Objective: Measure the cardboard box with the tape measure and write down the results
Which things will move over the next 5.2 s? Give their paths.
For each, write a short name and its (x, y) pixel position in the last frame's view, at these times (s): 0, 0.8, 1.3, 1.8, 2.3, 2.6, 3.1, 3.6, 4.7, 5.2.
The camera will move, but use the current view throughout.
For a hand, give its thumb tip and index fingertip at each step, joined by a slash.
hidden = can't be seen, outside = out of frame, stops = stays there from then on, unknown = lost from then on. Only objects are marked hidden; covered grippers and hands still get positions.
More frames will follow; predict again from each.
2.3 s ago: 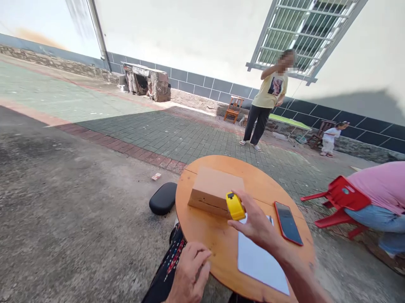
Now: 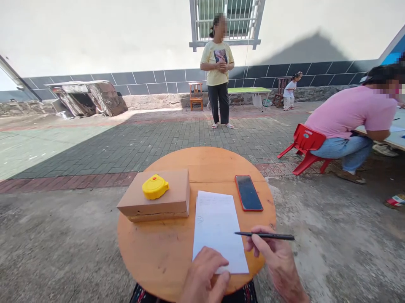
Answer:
black pen: (265, 236) (243, 201) (245, 201) (240, 204) stops
left hand: (226, 272)/(230, 268) (225, 229)/(229, 225) stops
right hand: (251, 235)/(249, 235) (233, 199)/(231, 201) (235, 198)/(233, 200) (230, 202)/(228, 205) stops

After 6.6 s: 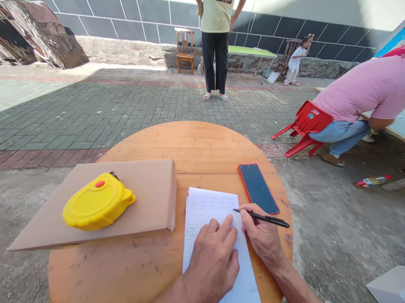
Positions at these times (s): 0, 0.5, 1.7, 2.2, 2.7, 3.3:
black pen: (261, 218) (261, 218) (263, 217) (263, 217) (264, 224) (249, 222)
right hand: (243, 208)/(238, 212) (242, 209)/(238, 213) (244, 208)/(240, 211) (244, 209)/(240, 213) (248, 209)/(246, 200) (245, 212)/(238, 197)

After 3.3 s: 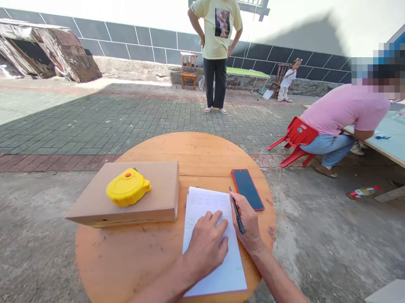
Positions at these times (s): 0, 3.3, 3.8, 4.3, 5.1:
yellow tape measure: (128, 187) (128, 187) (128, 187) (124, 186) (199, 259)
brown cardboard box: (128, 196) (128, 196) (128, 196) (126, 212) (123, 240)

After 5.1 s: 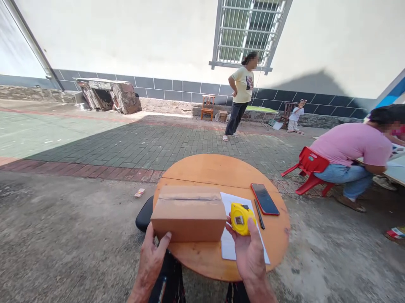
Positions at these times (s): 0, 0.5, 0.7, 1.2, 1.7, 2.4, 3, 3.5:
yellow tape measure: (242, 219) (230, 292) outside (253, 225) (238, 188) (241, 191) (245, 199) (201, 283)
right hand: (249, 216)/(241, 209) outside/(219, 276) outside (260, 235)/(244, 217) (239, 184)/(233, 189) (244, 188)/(237, 194) (246, 208)/(237, 198) outside/(191, 250)

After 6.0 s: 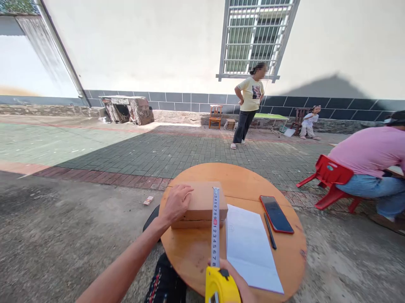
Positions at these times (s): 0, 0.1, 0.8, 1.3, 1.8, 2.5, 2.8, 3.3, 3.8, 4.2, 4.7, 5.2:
yellow tape measure: hidden (211, 268) (200, 240) (206, 254) outside (205, 207) (195, 194) (192, 189) stops
black pen: (270, 231) (270, 231) (270, 231) (270, 231) (270, 231) (270, 231) (270, 231) (270, 231) (270, 231) (274, 234) (295, 239) (277, 228)
left hand: (189, 193)/(195, 190) (186, 196)/(192, 192) (184, 197)/(190, 190) (184, 190)/(188, 185) (186, 200)/(189, 198) (174, 288)/(181, 290) unknown

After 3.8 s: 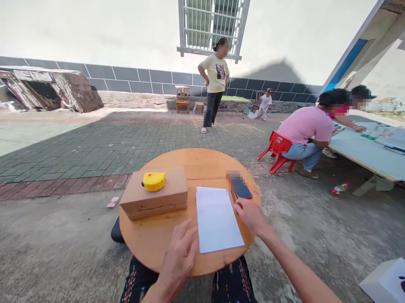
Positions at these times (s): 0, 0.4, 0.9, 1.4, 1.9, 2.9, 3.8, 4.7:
black pen: (234, 197) (237, 202) (250, 204) (237, 198) (219, 198) (213, 199) stops
left hand: (191, 240)/(196, 230) (216, 244)/(217, 229) (219, 250)/(218, 233) (208, 229)/(213, 221) (206, 226)/(209, 220) (207, 226)/(207, 213) stops
right hand: (236, 203)/(235, 207) (240, 208)/(236, 200) (243, 204)/(241, 198) (237, 193)/(232, 195) (211, 193)/(210, 196) (204, 196)/(204, 201) stops

